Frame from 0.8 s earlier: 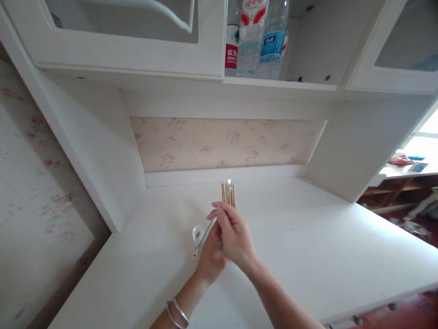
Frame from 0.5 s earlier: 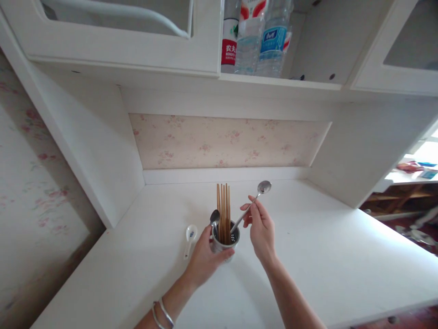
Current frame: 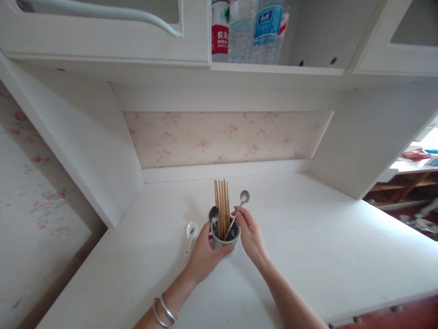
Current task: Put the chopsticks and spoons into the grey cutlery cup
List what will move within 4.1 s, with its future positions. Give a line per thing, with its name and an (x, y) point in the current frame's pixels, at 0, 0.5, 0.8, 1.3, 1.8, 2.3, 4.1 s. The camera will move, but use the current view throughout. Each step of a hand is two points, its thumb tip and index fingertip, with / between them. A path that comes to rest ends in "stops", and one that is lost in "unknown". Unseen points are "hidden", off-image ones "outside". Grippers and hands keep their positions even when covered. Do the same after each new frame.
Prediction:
long-handled metal spoon: (237, 213) (235, 212) (235, 212) (235, 212) (235, 212) (235, 212) (282, 183)
white ceramic soup spoon: (191, 235) (191, 235) (191, 236) (191, 237) (199, 203) (224, 221) (267, 188)
grey cutlery cup with chopsticks: (225, 237) (223, 239) (224, 243) (225, 242) (225, 243) (227, 245) (268, 196)
left hand: (232, 245)/(221, 220) (233, 249)/(223, 220) (203, 234)/(202, 227) (192, 228)/(186, 238) (196, 192)/(192, 205) (220, 218)/(216, 225) (214, 234)/(203, 248)
right hand: (238, 213)/(233, 209) (229, 220)/(224, 217) (230, 221)/(224, 221) (232, 219)/(225, 222) (233, 219)/(226, 223) (231, 220)/(225, 222) (259, 199)/(271, 191)

